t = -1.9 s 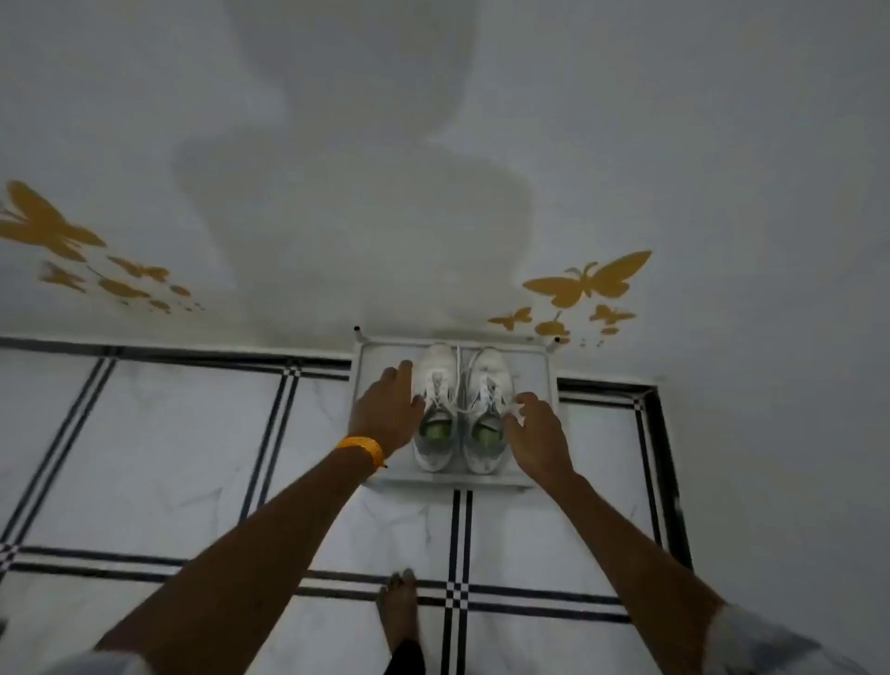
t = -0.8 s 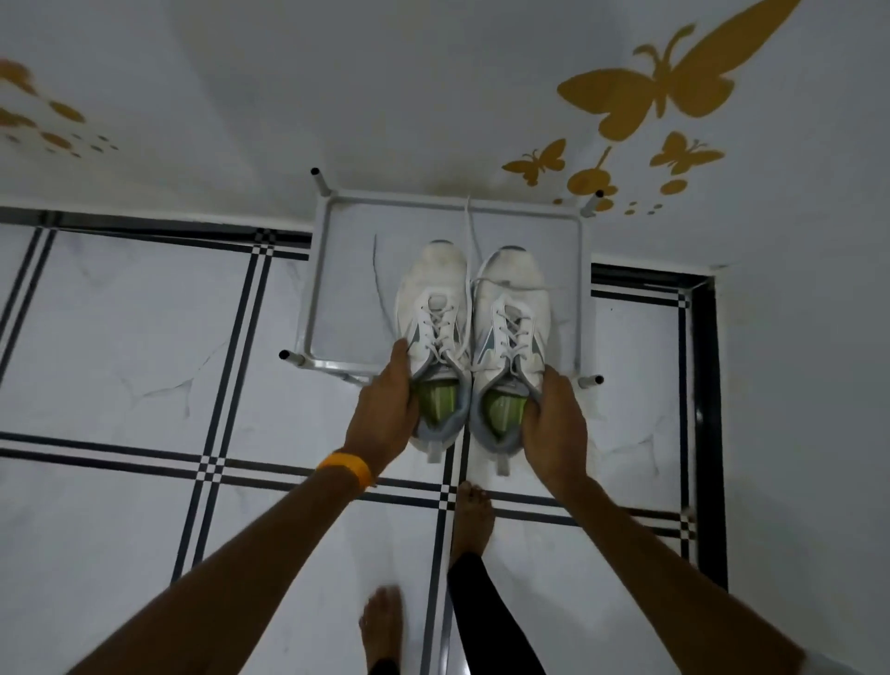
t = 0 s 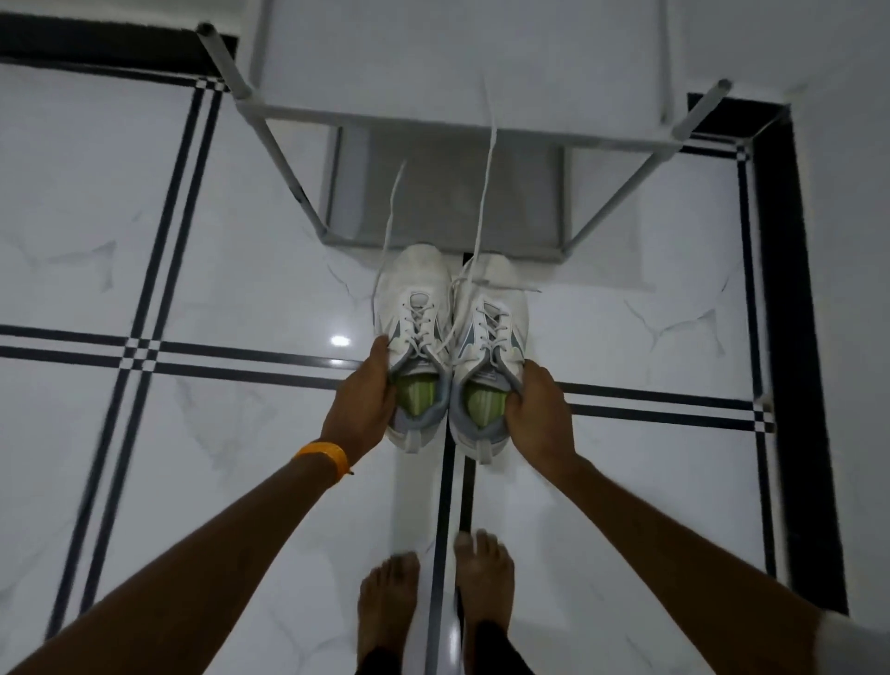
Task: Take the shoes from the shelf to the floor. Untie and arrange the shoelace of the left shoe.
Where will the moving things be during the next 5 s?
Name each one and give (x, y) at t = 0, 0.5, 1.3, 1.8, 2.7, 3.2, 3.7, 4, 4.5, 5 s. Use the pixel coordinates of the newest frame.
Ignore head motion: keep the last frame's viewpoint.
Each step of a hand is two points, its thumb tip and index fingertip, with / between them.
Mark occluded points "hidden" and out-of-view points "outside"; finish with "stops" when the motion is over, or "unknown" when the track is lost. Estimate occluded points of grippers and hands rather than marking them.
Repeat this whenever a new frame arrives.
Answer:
white sneaker with laces and green insole: (416, 347) (416, 355) (415, 369) (412, 369) (404, 405) (404, 403) (401, 413) (403, 405) (407, 392) (406, 390)
white sneaker with laces and green insole: (488, 356) (466, 370) (461, 411) stops
left hand: (400, 376)/(386, 332) (403, 362)/(400, 341) (401, 345)/(397, 353) (404, 351)/(387, 362) (406, 352)/(385, 361) (434, 317)/(418, 327) (420, 340)/(416, 314) (407, 302)/(405, 293) (419, 315)/(414, 328) (387, 300)/(382, 306)
right hand: (515, 388)/(517, 369) (482, 376)/(512, 352) (432, 350)/(437, 358) (422, 350)/(451, 356) (437, 315)/(455, 331) (440, 315)/(432, 280) (404, 303)/(408, 322) (429, 258)/(419, 269) (436, 298)/(435, 292) (453, 299)/(456, 313)

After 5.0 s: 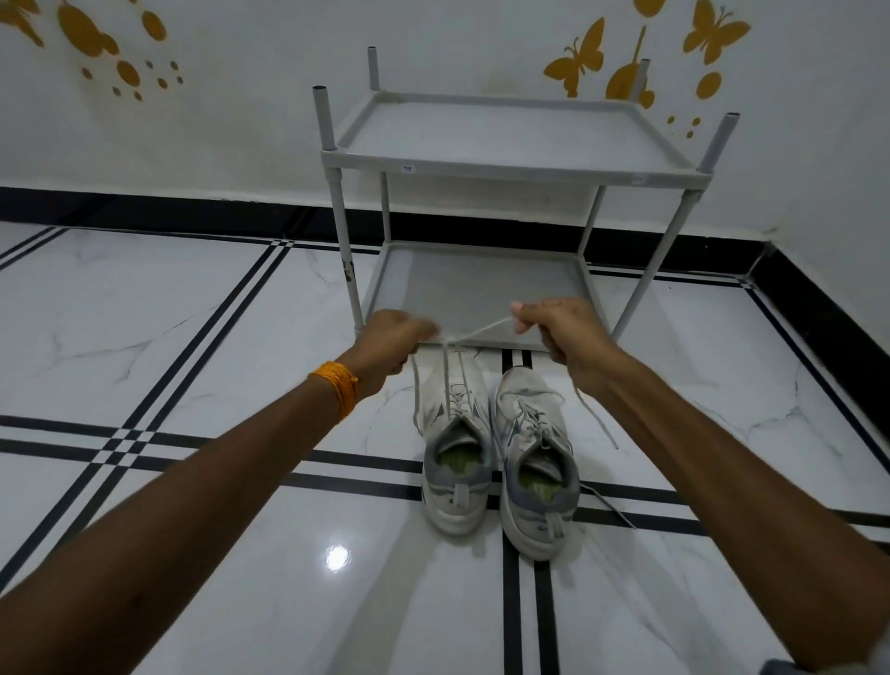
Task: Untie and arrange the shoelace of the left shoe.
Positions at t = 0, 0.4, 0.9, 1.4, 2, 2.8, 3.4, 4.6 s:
left hand: (437, 325)/(430, 338) (375, 409)/(368, 405) (438, 414)/(441, 418) (424, 422)/(425, 427) (432, 386)/(446, 396) (454, 391)/(456, 381) (464, 402)/(457, 393) (454, 403)/(459, 405)
right hand: (514, 309)/(517, 330) (570, 417)/(589, 410) (484, 422)/(485, 425) (505, 431)/(514, 441) (464, 390)/(457, 392) (462, 406)/(452, 393) (470, 414)/(451, 393) (473, 406)/(470, 403)

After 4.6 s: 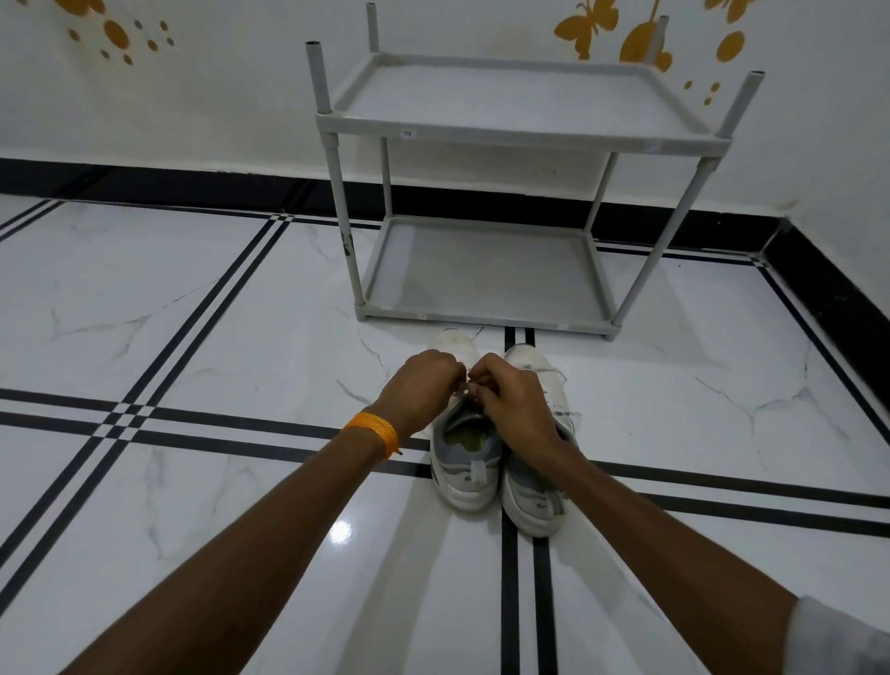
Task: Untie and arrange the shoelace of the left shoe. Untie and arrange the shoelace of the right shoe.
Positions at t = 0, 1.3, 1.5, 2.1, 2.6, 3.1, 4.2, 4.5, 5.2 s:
white sneaker with laces and green insole: (464, 422) (454, 420) (454, 424) (453, 418) (450, 419) (451, 425) (416, 434) (403, 437) (394, 434)
left hand: (455, 380)/(460, 382) (417, 388)/(421, 391) (423, 400)/(426, 404) (410, 408)/(409, 392) (383, 403)/(395, 409) (417, 399)/(402, 387) (398, 395)/(392, 416) (379, 391)/(374, 410) (528, 419)/(517, 421)
right hand: (474, 383)/(471, 380) (521, 405)/(530, 412) (519, 400)/(527, 414) (518, 392)/(524, 395) (521, 398)/(526, 396) (507, 399)/(523, 403) (476, 434)/(469, 427) (446, 430)/(449, 434) (551, 428)/(569, 442)

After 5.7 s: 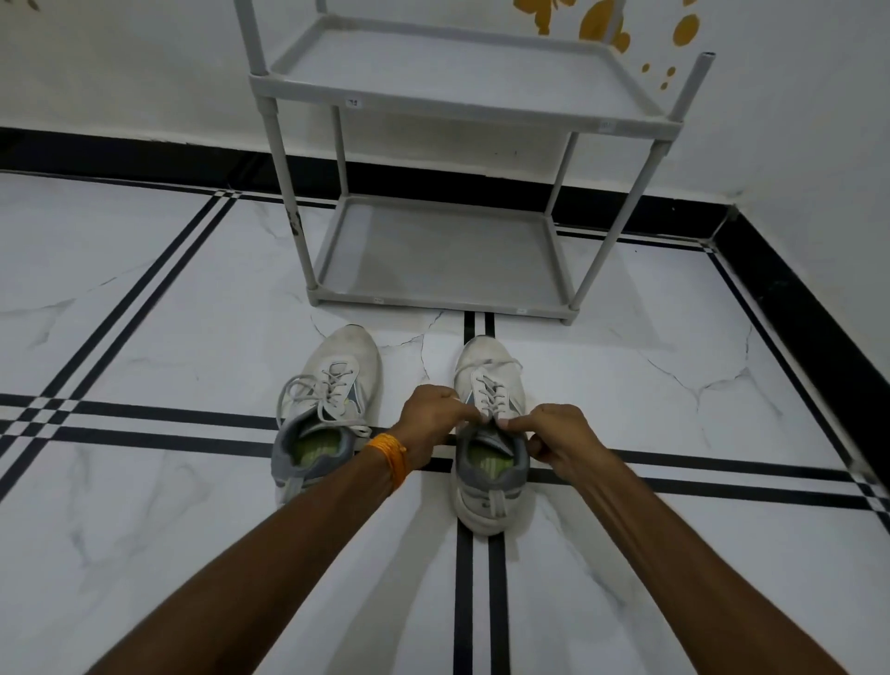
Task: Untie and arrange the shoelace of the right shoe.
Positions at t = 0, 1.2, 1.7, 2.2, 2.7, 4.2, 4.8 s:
white sneaker with laces and green insole: (489, 433) (477, 431) (484, 432) (479, 432) (484, 434) (480, 432) (467, 423)
left hand: (489, 420)/(472, 418) (430, 322)/(412, 334) (478, 383)/(467, 386) (470, 322)/(464, 336) (485, 364)/(475, 319) (456, 325)/(447, 331) (373, 380)/(377, 359)
right hand: (498, 432)/(527, 432) (473, 388)/(491, 395) (463, 299)/(477, 323) (478, 334)/(468, 311) (471, 223)/(489, 246) (493, 319)/(490, 344) (553, 398)/(554, 406)

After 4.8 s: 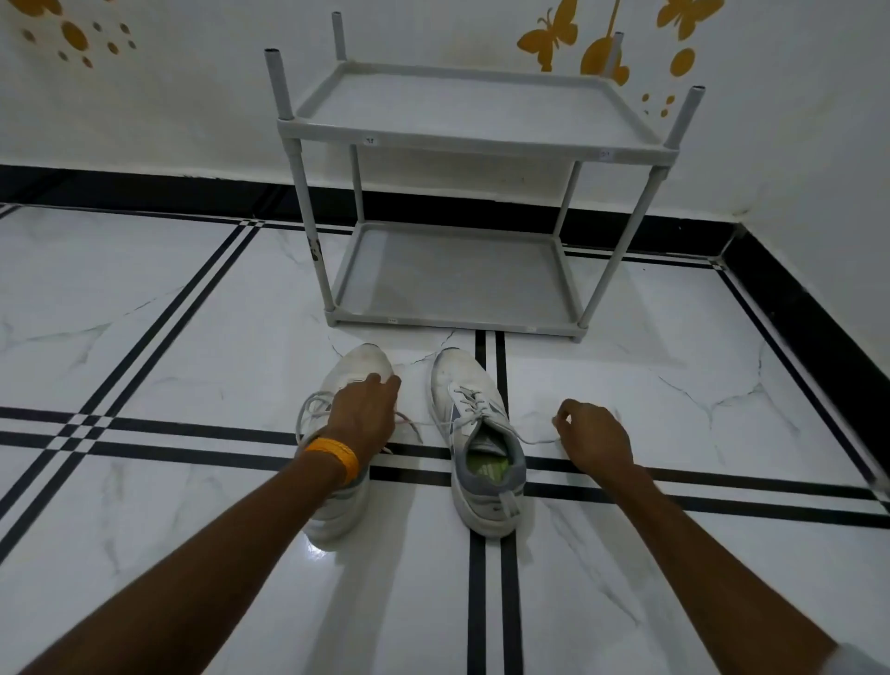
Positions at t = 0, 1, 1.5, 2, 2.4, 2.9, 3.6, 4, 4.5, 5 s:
white sneaker with laces and green insole: (478, 438) (466, 444) stops
left hand: (387, 397)/(392, 377) (409, 437)/(432, 426) (423, 423)/(409, 433) (447, 397)/(460, 406) (457, 394)/(465, 393) (459, 392)/(469, 390) (472, 410)/(452, 390) (471, 399)/(459, 405) (462, 410)/(464, 404) (458, 406)/(462, 423)
right hand: (563, 415)/(564, 422) (508, 438)/(509, 436) (492, 426)/(497, 443) (477, 406)/(468, 397) (470, 404)/(468, 392) (466, 402)/(463, 395) (467, 417)/(458, 393) (470, 417)/(463, 390) (469, 419)/(472, 410) (473, 416)/(474, 410)

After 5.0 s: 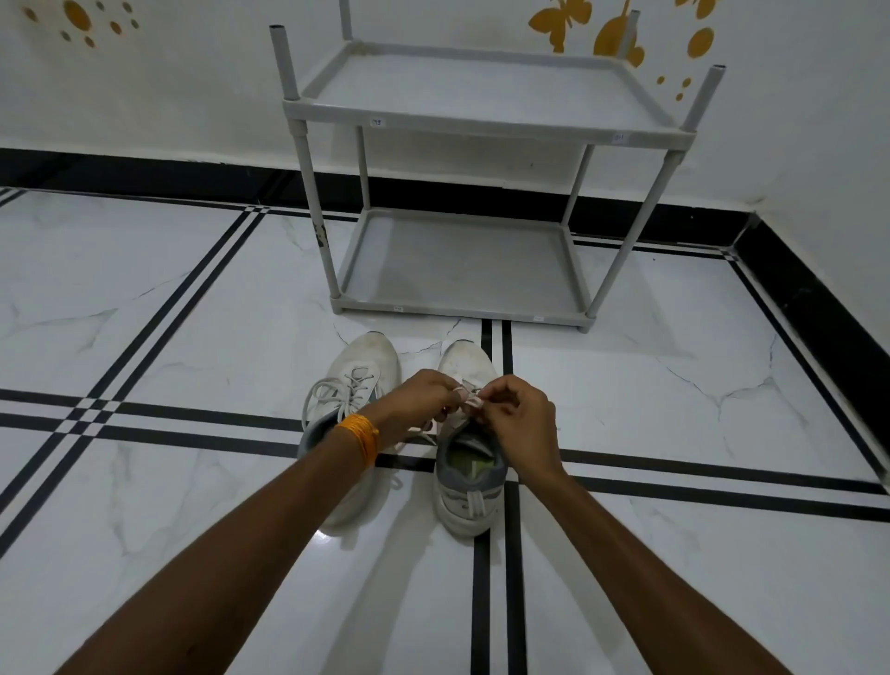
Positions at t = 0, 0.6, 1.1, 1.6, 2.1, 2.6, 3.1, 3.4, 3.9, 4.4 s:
left hand: (464, 394)/(468, 411) (463, 390)/(471, 398) (423, 395)/(420, 415) (421, 398)/(413, 401) (409, 406)/(425, 375) (393, 387)/(397, 389) (395, 395)/(399, 384) (458, 396)/(466, 355) (461, 419)/(459, 404) (460, 413)/(452, 408)
right hand: (480, 403)/(480, 398) (475, 396)/(484, 395) (512, 424)/(516, 439) (527, 421)/(532, 434) (522, 424)/(536, 434) (535, 429)/(526, 448) (528, 428)/(523, 448) (511, 400)/(514, 375) (491, 418)/(497, 417) (506, 411)/(502, 419)

